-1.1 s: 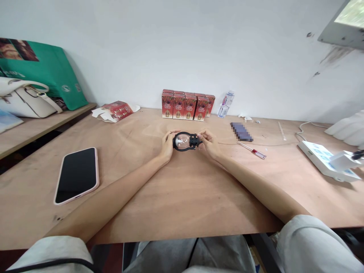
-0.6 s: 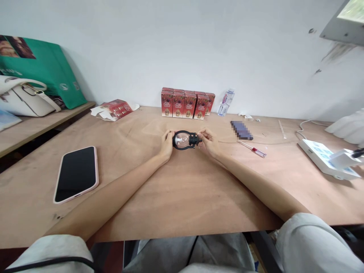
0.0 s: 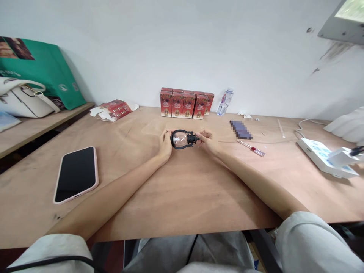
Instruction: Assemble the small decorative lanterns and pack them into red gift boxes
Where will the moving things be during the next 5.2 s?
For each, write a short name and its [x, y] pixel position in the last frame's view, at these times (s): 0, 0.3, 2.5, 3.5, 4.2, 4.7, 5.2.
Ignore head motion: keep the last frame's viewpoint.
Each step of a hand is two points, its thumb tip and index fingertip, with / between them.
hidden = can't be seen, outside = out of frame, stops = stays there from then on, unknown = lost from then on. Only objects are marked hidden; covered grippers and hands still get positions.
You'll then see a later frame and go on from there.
black mini lantern: [183, 139] [185, 136] [220, 131] stops
red lantern gift box: [114, 110] [114, 110] [114, 106] [197, 125] [207, 99] [204, 101] [210, 87]
left hand: [170, 131]/[175, 134] [170, 130]/[174, 134] [104, 103]/[103, 104] [182, 98]/[184, 102] [179, 103]/[175, 97] [178, 104]/[187, 108] [201, 116]/[194, 84]
right hand: [196, 133]/[199, 136] [197, 128]/[204, 127] [212, 117]/[220, 105] [189, 139]/[188, 130] [196, 124]/[196, 100] [202, 124]/[196, 102] [212, 101]/[210, 83]

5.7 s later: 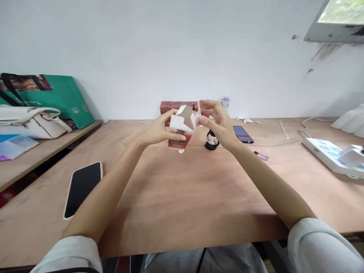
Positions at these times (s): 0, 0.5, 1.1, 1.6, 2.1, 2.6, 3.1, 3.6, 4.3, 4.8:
red lantern gift box: [183, 127] [186, 122] [192, 116] [189, 114] [191, 118] [187, 124] [188, 133] [193, 131] stops
left hand: [187, 138]/[185, 118] [184, 115]/[179, 97] [194, 134]/[188, 108] [189, 130]/[184, 113] [189, 132]/[188, 118] [190, 133]/[190, 104] [191, 136]/[196, 122] [192, 137]/[197, 125] [188, 140]/[197, 124] [187, 141]/[194, 120]
right hand: [200, 118]/[198, 103] [200, 117]/[198, 115] [200, 128]/[195, 122] [201, 115]/[196, 113] [201, 115]/[197, 109] [200, 123]/[192, 120] [199, 117]/[197, 113] [197, 125]/[195, 112] [202, 126]/[201, 121] [198, 127]/[202, 124]

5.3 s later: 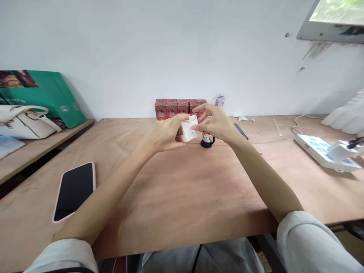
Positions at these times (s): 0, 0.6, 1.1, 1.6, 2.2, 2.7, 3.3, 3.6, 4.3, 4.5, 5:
black mini lantern: [208, 140] [208, 140] [208, 140] [208, 140] [208, 140] [207, 136] [191, 146] [198, 118] [191, 129] [190, 129] [189, 137]
red lantern gift box: [189, 129] [190, 130] [190, 126] [189, 112] [183, 116] [179, 131] [182, 134] [183, 138] [187, 148] stops
left hand: [183, 139]/[189, 119] [184, 141]/[190, 121] [191, 140]/[195, 116] [190, 126]/[187, 94] [182, 125]/[174, 104] [182, 132]/[169, 117] [185, 140]/[176, 125] unknown
right hand: [191, 128]/[193, 114] [194, 129]/[195, 119] [192, 114]/[185, 118] unknown

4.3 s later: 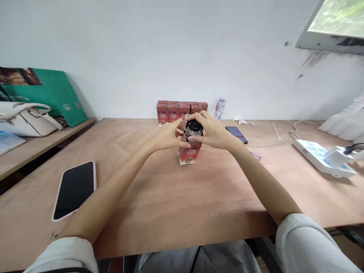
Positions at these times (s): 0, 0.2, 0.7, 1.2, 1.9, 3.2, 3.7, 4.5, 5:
black mini lantern: [193, 131] [193, 130] [191, 139] [192, 139] hidden hidden hidden hidden hidden
red lantern gift box: [189, 149] [189, 149] [189, 149] [188, 149] [188, 148] [209, 118] [204, 115] stops
red lantern gift box: [163, 114] [163, 114] [163, 114] [163, 114] [163, 114] [163, 114] [166, 111] [163, 113] [202, 134]
left hand: [191, 147]/[186, 132] [191, 146]/[185, 132] [191, 147]/[190, 131] [191, 148]/[194, 122] [189, 145]/[189, 132] [168, 126]/[157, 118] [169, 123]/[164, 118] [163, 128]/[153, 123] [184, 149]/[176, 128]
right hand: [190, 137]/[186, 122] [191, 138]/[189, 121] [193, 137]/[194, 142] [197, 130]/[196, 122] [189, 132]/[181, 128] [203, 126]/[214, 111] [195, 121]/[199, 115] [193, 126]/[206, 116] [195, 143]/[192, 132]

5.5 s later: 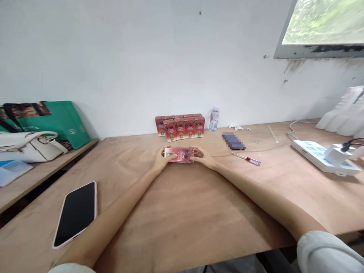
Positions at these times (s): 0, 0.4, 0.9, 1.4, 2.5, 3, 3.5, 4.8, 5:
red lantern gift box: [179, 155] [179, 156] [179, 153] [177, 148] [181, 154] [173, 150] [162, 141] [168, 148] [169, 145]
brass mini lantern: hidden hidden hidden hidden hidden [198, 142] [207, 150] [204, 155] [204, 155]
left hand: [178, 156]/[171, 147] [178, 157]/[172, 148] [175, 153]/[170, 146] [172, 150]/[167, 147] [178, 159]/[168, 149] [172, 152]/[161, 147] [156, 145]/[150, 148] [174, 150]/[176, 135] [176, 147]/[175, 136]
right hand: [190, 158]/[188, 148] [192, 159]/[189, 149] [203, 158]/[196, 151] [195, 156]/[191, 146] [192, 155]/[196, 160] [210, 137]/[210, 141] [210, 137]/[210, 139] [179, 152]/[173, 133] [176, 151]/[176, 134]

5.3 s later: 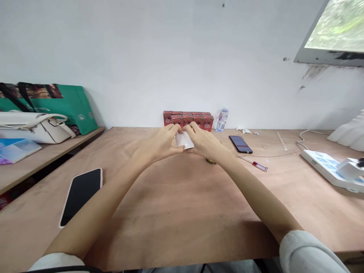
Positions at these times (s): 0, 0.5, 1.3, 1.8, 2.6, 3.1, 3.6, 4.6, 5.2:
red lantern gift box: [184, 140] [180, 139] [176, 144] [177, 139] [176, 137] [146, 135] stops
brass mini lantern: [211, 161] [211, 161] [211, 161] [211, 161] [211, 161] [211, 161] [211, 161] [182, 144] [178, 139]
left hand: [183, 148]/[180, 138] [183, 148]/[181, 124] [180, 149]/[183, 137] [179, 144]/[180, 134] [172, 134]/[167, 120] [141, 129]/[132, 127] [141, 141]/[134, 141] [185, 160]/[189, 143] [185, 149]/[184, 141]
right hand: [184, 148]/[184, 135] [184, 148]/[185, 129] [185, 146]/[184, 130] [188, 140]/[194, 127] [184, 138]/[188, 141] [153, 137]/[147, 137] [142, 149]/[141, 142] [192, 136]/[190, 131] [181, 141]/[184, 139]

